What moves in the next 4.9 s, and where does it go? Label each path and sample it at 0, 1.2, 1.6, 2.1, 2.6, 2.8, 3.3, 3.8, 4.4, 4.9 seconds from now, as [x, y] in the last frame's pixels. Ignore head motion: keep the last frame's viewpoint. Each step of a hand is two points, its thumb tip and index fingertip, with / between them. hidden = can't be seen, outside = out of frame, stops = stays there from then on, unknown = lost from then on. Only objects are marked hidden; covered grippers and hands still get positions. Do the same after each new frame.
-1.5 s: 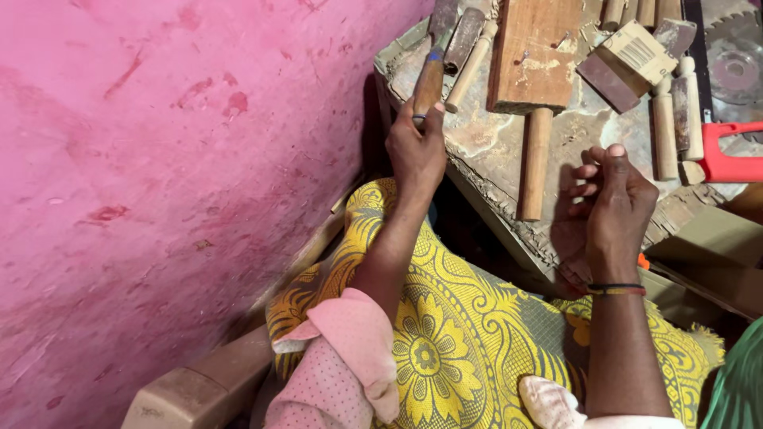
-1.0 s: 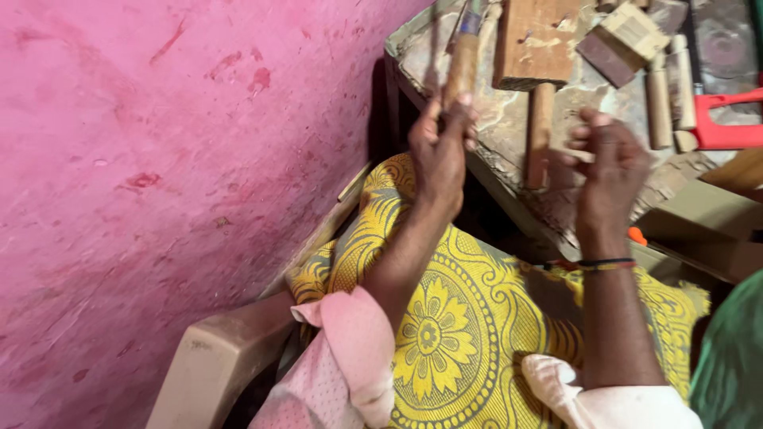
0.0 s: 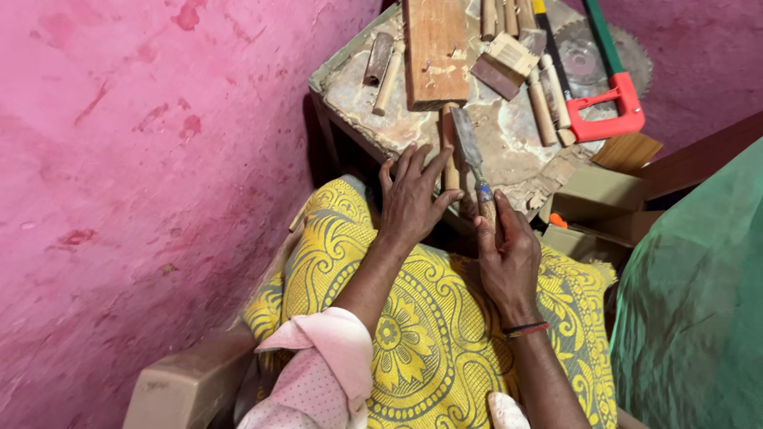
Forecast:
wide chisel with wooden handle: [480, 181] [686, 171] [581, 182] [500, 177] [687, 223] [689, 216] [404, 121] [525, 139] [665, 159] [586, 160]
left hand: [459, 195]/[446, 149] [455, 202]/[441, 157] [454, 201]/[439, 157] [453, 199]/[438, 155] [448, 200]/[440, 158] [447, 204]/[439, 161] [456, 179]/[443, 147] unknown
right hand: [480, 218]/[502, 190] [656, 194]/[688, 176] [562, 207]/[588, 187] [492, 214]/[518, 185] [655, 243]/[693, 226] [656, 243]/[693, 225] [409, 172]/[417, 156] [421, 167]/[417, 176] [648, 174]/[675, 156] [731, 197]/[708, 197]

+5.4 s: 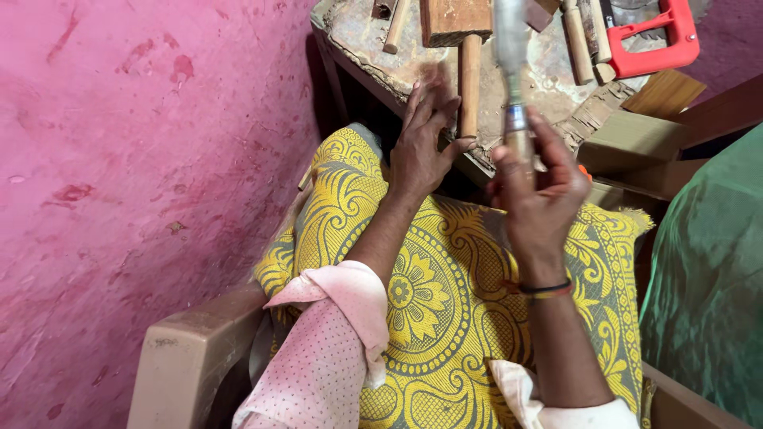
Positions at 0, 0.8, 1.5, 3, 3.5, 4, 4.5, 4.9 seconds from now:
wide chisel with wooden handle: [515, 101] [475, 162] [476, 177] [475, 164] [497, 141] [589, 152] [600, 148] [664, 169]
round wooden dowel: [470, 87] [466, 71] [464, 81] [463, 80] [463, 96] [460, 93] [466, 93] [466, 93]
left hand: [473, 146]/[458, 98] [453, 148]/[451, 106] [448, 149]/[450, 112] [450, 151]/[447, 111] [455, 153]/[445, 106] [464, 155]/[457, 110] [493, 45]/outside [468, 83]/[420, 29]
right hand: [505, 149]/[534, 110] [467, 197]/[489, 167] [470, 210]/[482, 184] [468, 192]/[483, 164] [490, 174]/[509, 149] [546, 198]/[549, 175] [542, 189]/[551, 185] [589, 182]/[596, 184]

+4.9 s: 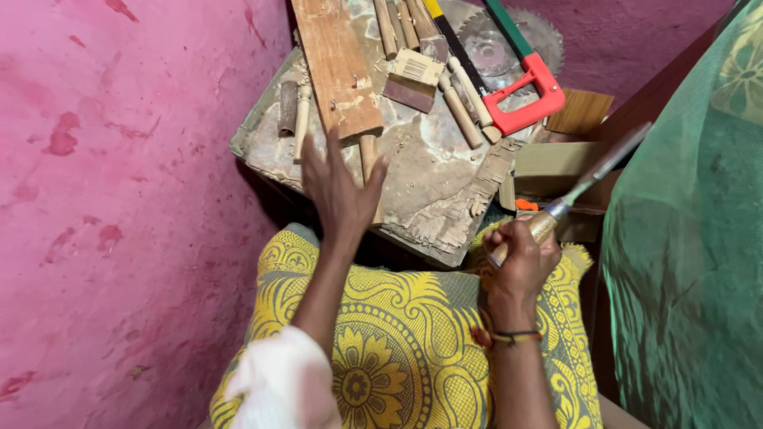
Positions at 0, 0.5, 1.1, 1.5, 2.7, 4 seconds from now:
wide chisel with wooden handle: [569, 199] [540, 216] [540, 207] [531, 209] [551, 163] [420, 202]
left hand: [381, 161]/[324, 129] [326, 173]/[329, 189] [296, 108]/[261, 97] [307, 109]/[275, 101] [361, 218]/[309, 193] [394, 209]/[380, 189]
right hand: [511, 223]/[517, 223] [499, 222]/[499, 216] [491, 223]/[493, 210] [483, 228]/[486, 220] [506, 187]/[521, 180] [418, 254]/[434, 206]

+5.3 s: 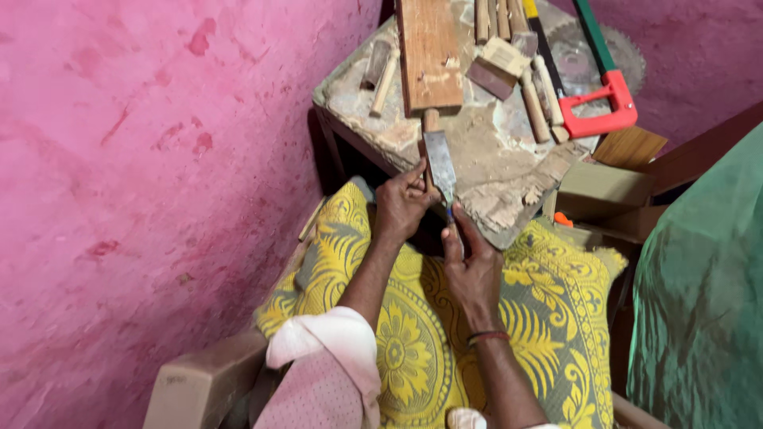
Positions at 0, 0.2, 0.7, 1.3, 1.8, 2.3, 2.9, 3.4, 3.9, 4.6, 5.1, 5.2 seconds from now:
wide chisel with wooden handle: [448, 203] [447, 181] [447, 192] [444, 188] [445, 186] [443, 185] [446, 207] [445, 188] [451, 207] [445, 180] [425, 179] [398, 181]
left hand: [439, 195]/[424, 160] [438, 197]/[425, 161] [437, 196]/[428, 162] [431, 199]/[424, 163] [432, 200]/[422, 164] [430, 199]/[420, 171] [429, 199]/[418, 163] [429, 203]/[418, 166] [433, 202]/[420, 167] [434, 200]/[419, 164] [426, 192]/[425, 182] [435, 186]/[431, 172]
right hand: [449, 227]/[459, 203] [449, 214]/[457, 190] [450, 222]/[456, 202] [448, 220]/[455, 196] [448, 214]/[455, 190] [445, 212]/[451, 187] [448, 236]/[456, 211] [446, 217]/[454, 193] [452, 231]/[460, 210] [446, 209]/[455, 184] [427, 214]/[437, 186] [408, 217]/[415, 188]

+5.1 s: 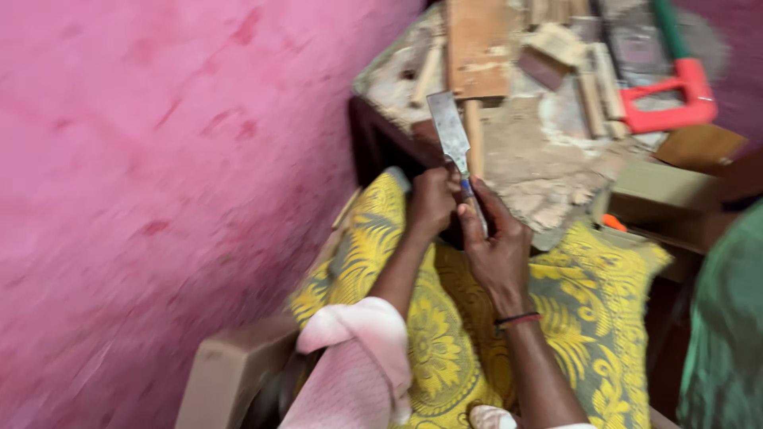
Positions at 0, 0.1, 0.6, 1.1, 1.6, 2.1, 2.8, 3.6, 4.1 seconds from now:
wide chisel with wooden handle: [463, 170] [435, 171] [381, 190] [639, 148] [586, 154] [539, 163] [486, 214] [486, 221] [486, 172]
left hand: [463, 184]/[462, 175] [473, 178]/[470, 164] [489, 182]/[475, 142] [488, 192]/[467, 151] [485, 192]/[465, 151] [484, 189]/[464, 148] [469, 181]/[463, 146] [472, 180]/[465, 152] [475, 186]/[465, 161]
right hand: [463, 206]/[475, 178] [442, 209]/[452, 178] [403, 223]/[407, 189] [623, 180]/[647, 155] [578, 186]/[598, 161] [532, 194]/[547, 169] [485, 246]/[497, 222] [485, 251]/[495, 229] [485, 192]/[497, 173]

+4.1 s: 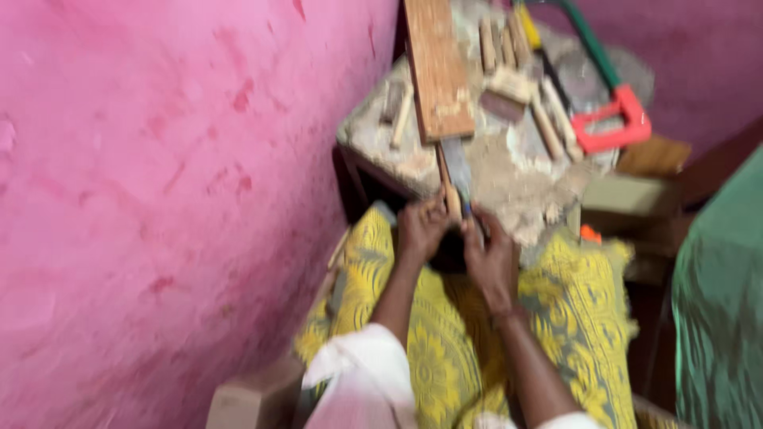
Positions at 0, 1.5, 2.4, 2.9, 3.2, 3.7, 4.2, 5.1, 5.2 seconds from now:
wide chisel with wooden handle: [465, 201] [470, 222] [471, 230] [465, 211] [462, 202] [470, 231] [462, 201] stops
right hand: [467, 220]/[475, 202] [472, 249]/[479, 231] [474, 257]/[483, 235] [466, 236]/[473, 217] [463, 224]/[470, 206] [473, 255]/[480, 233] [464, 222]/[470, 204] stops

